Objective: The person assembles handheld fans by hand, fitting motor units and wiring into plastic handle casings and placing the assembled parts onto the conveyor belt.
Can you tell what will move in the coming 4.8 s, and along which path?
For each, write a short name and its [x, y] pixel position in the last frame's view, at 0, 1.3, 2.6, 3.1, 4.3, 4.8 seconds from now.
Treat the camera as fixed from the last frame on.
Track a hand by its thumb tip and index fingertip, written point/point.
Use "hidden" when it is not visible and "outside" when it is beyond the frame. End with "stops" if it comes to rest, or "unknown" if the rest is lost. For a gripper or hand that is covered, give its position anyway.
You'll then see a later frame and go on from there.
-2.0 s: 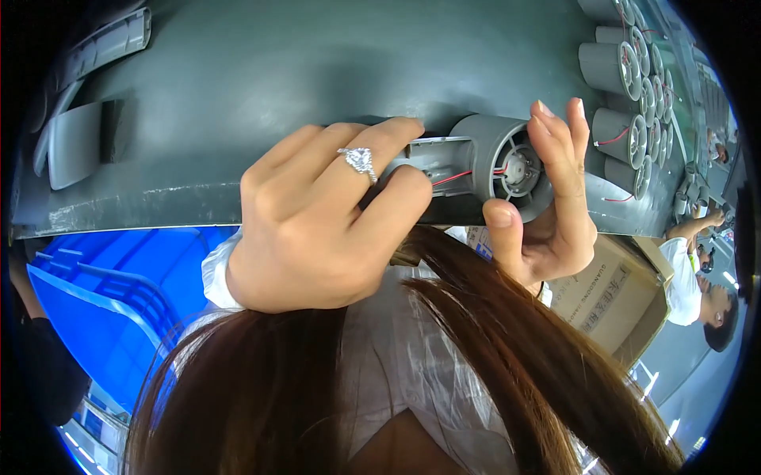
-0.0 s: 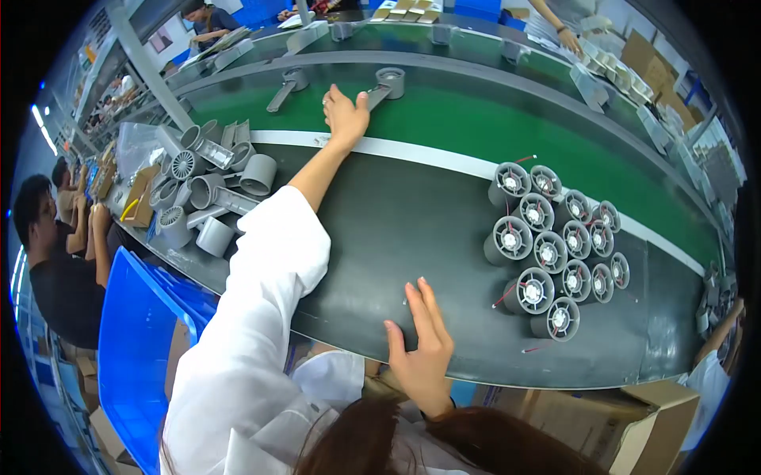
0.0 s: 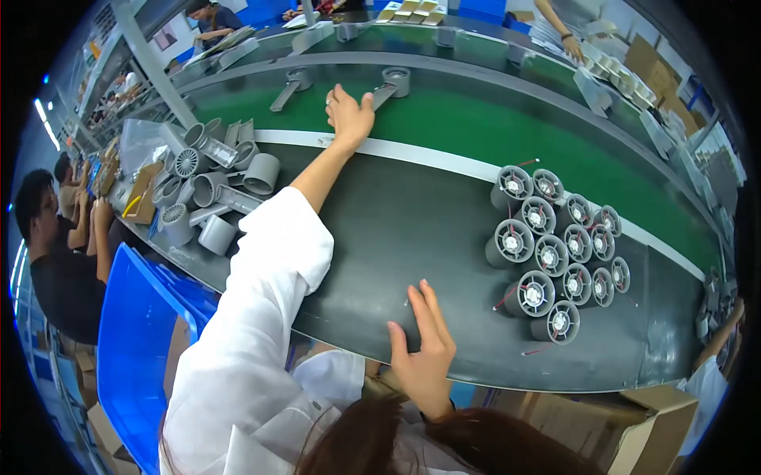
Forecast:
gray fan casing with handle: hidden [352, 232] [480, 326] [442, 323] [385, 280] [383, 261]
round gray motor unit with red wire: [530, 294] [530, 294] [530, 294] [530, 294] [534, 296] [521, 308]
left hand: [369, 99]/[342, 87] [349, 191]/[374, 192] [425, 341]/[429, 284] [400, 295]/[432, 266] [356, 265]/[403, 291] [357, 270]/[392, 273]
right hand: [396, 325]/[414, 289] [410, 343]/[447, 294] [521, 373]/[502, 291] [418, 314]/[455, 298] [517, 297]/[545, 269] [505, 322]/[519, 278]

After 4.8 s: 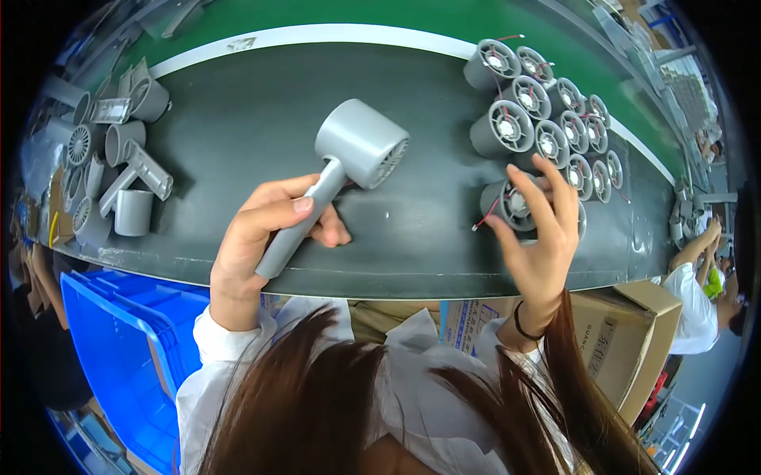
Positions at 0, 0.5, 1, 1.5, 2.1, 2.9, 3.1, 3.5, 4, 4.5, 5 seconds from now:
gray fan casing with handle: [337, 176] [360, 222] [390, 218] [390, 218] [390, 218] [390, 218] [390, 218] [392, 224] [401, 225] [414, 225] [420, 229]
round gray motor unit with red wire: [514, 203] [481, 219] [500, 251] [454, 263] [461, 277] [473, 262] [503, 245] [484, 240] [450, 235] [449, 232] [448, 227]
left hand: [307, 201]/[350, 189] [320, 256]/[349, 191] [407, 296]/[399, 214] [371, 267]/[367, 273] [355, 273]/[342, 296] [375, 243]/[372, 242] [369, 245]/[333, 218] [361, 255]/[361, 211] [376, 252]/[378, 218] [392, 250]/[391, 228] [393, 245]/[389, 236]
right hand: [498, 221]/[512, 170] [469, 242]/[488, 178] [461, 277]/[525, 196] [418, 286]/[452, 232] [414, 306]/[433, 277] [429, 278]/[447, 255] [470, 260]/[478, 233] [459, 262]/[458, 227] [425, 265]/[429, 226] [426, 267]/[431, 226] [422, 277]/[434, 227]

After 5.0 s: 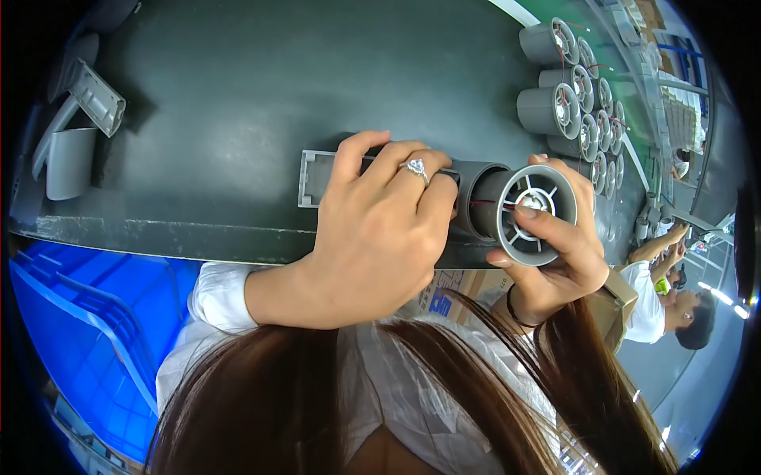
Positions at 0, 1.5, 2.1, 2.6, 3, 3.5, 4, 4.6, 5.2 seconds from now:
gray fan casing with handle: [458, 194] [450, 207] [449, 207] [454, 213] [452, 215] [443, 208] [434, 207] [420, 214] [416, 219]
round gray motor unit with red wire: [526, 211] [515, 209] [516, 215] [517, 236] [508, 243] [484, 253] [491, 257] [487, 262] [468, 256]
left hand: [430, 210]/[435, 201] [424, 209]/[434, 197] [422, 215]/[426, 204] [425, 222]/[429, 212] [421, 232]/[425, 222] [413, 245]/[422, 220] [398, 228]/[406, 213] [388, 235]/[386, 226] [359, 260]/[353, 248]
right hand: [470, 254]/[511, 207] [486, 272]/[538, 238] [500, 279]/[535, 232] [499, 320]/[525, 249] [453, 297]/[520, 255] [420, 293]/[517, 228] [446, 310]/[503, 248] [439, 323]/[500, 250] [429, 302]/[498, 193]

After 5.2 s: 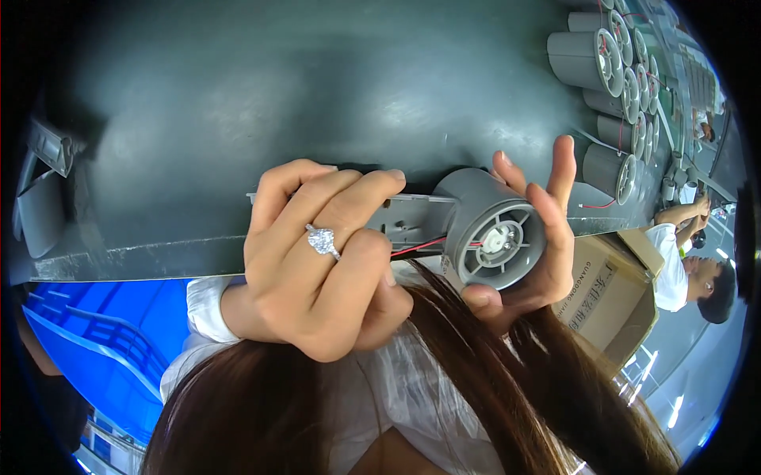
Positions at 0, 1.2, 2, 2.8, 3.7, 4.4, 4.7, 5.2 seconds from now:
gray fan casing with handle: [434, 220] outside hidden hidden hidden hidden hidden hidden
gray fan casing with handle: hidden hidden hidden hidden [551, 98] [541, 99] [445, 55] [470, 189]
left hand: [365, 260]/[354, 250] outside unknown
right hand: [453, 306]/[538, 167] [432, 234]/[517, 151] [432, 211]/[470, 169] [438, 208]/[469, 171] [535, 244]/[633, 193] [525, 266]/[550, 178] [536, 287]/[544, 225] [608, 121]/[646, 88]

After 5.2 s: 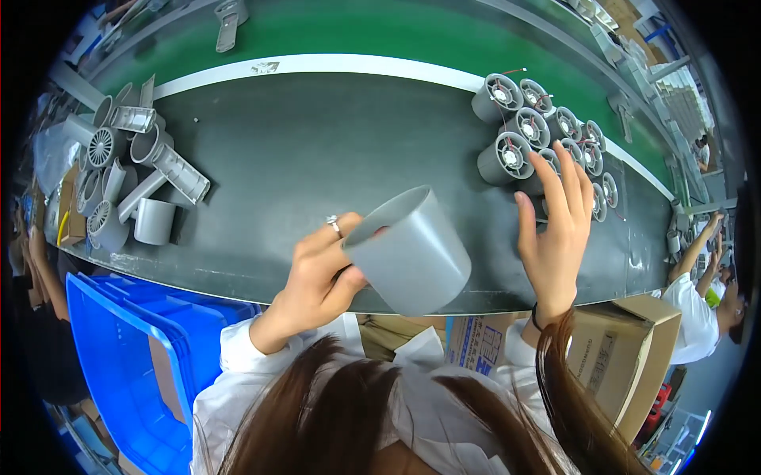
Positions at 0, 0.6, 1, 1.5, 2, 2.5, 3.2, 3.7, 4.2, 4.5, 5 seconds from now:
gray fan casing with handle: [404, 252] [385, 236] [395, 242] [389, 237] [389, 237] [389, 237] [389, 237] [389, 237] [389, 237] [389, 237] [406, 242]
round gray motor unit with red wire: [505, 158] [476, 197] [481, 199] [480, 272] [465, 282] [458, 295] [459, 319] [455, 313] [462, 308] [498, 282] [478, 269]
left hand: [368, 263]/[383, 242] [349, 238]/[379, 203] [366, 246]/[401, 212] [417, 276]/[422, 236] [386, 275]/[395, 292] [376, 280]/[380, 309] [379, 308]/[380, 332] [395, 303]/[374, 316] [390, 291]/[373, 303] [383, 266]/[353, 237] [381, 259]/[386, 231]
right hand: [525, 196]/[534, 157] [466, 222]/[478, 204] [470, 221]/[487, 208] [473, 293]/[498, 256] [458, 303]/[471, 271] [445, 319]/[460, 298] [443, 332]/[462, 310] [439, 328]/[466, 306] [436, 332]/[460, 299] [482, 293]/[486, 263] [469, 291]/[472, 252]

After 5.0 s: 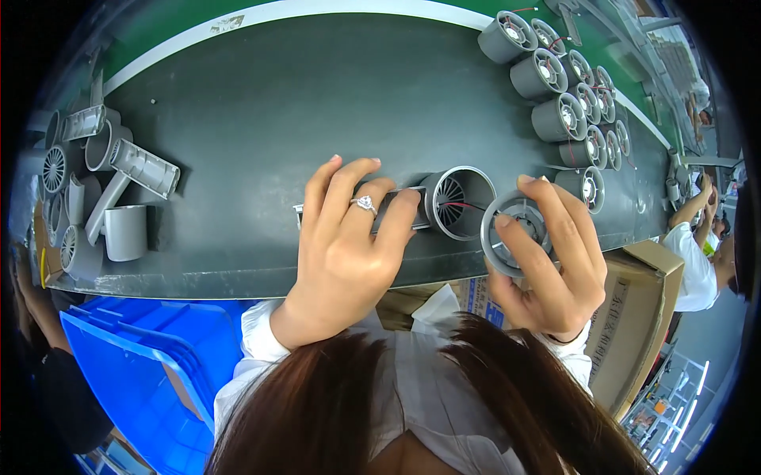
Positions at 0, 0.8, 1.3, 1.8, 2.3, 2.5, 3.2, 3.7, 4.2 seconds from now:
gray fan casing with handle: [428, 205] [435, 209] [431, 207] [436, 209] [423, 212] [426, 219] [428, 215] [419, 215] [419, 219]
round gray motor unit with red wire: [518, 234] [517, 215] [511, 216] [488, 232] [462, 188] [465, 196] [475, 202] [472, 205] [476, 216]
left hand: [399, 227]/[406, 195] [423, 233]/[417, 207] [428, 232]/[421, 217] [417, 237]/[420, 210] [409, 232]/[410, 206] [412, 230]/[412, 209] [399, 226]/[407, 212] stops
right hand: [507, 257]/[516, 217] [510, 261]/[516, 210] [506, 259]/[507, 210] [487, 278]/[478, 225] [452, 245]/[472, 195] [463, 260]/[481, 203] [496, 254]/[501, 215] [493, 232]/[507, 231] [488, 262]/[514, 235]

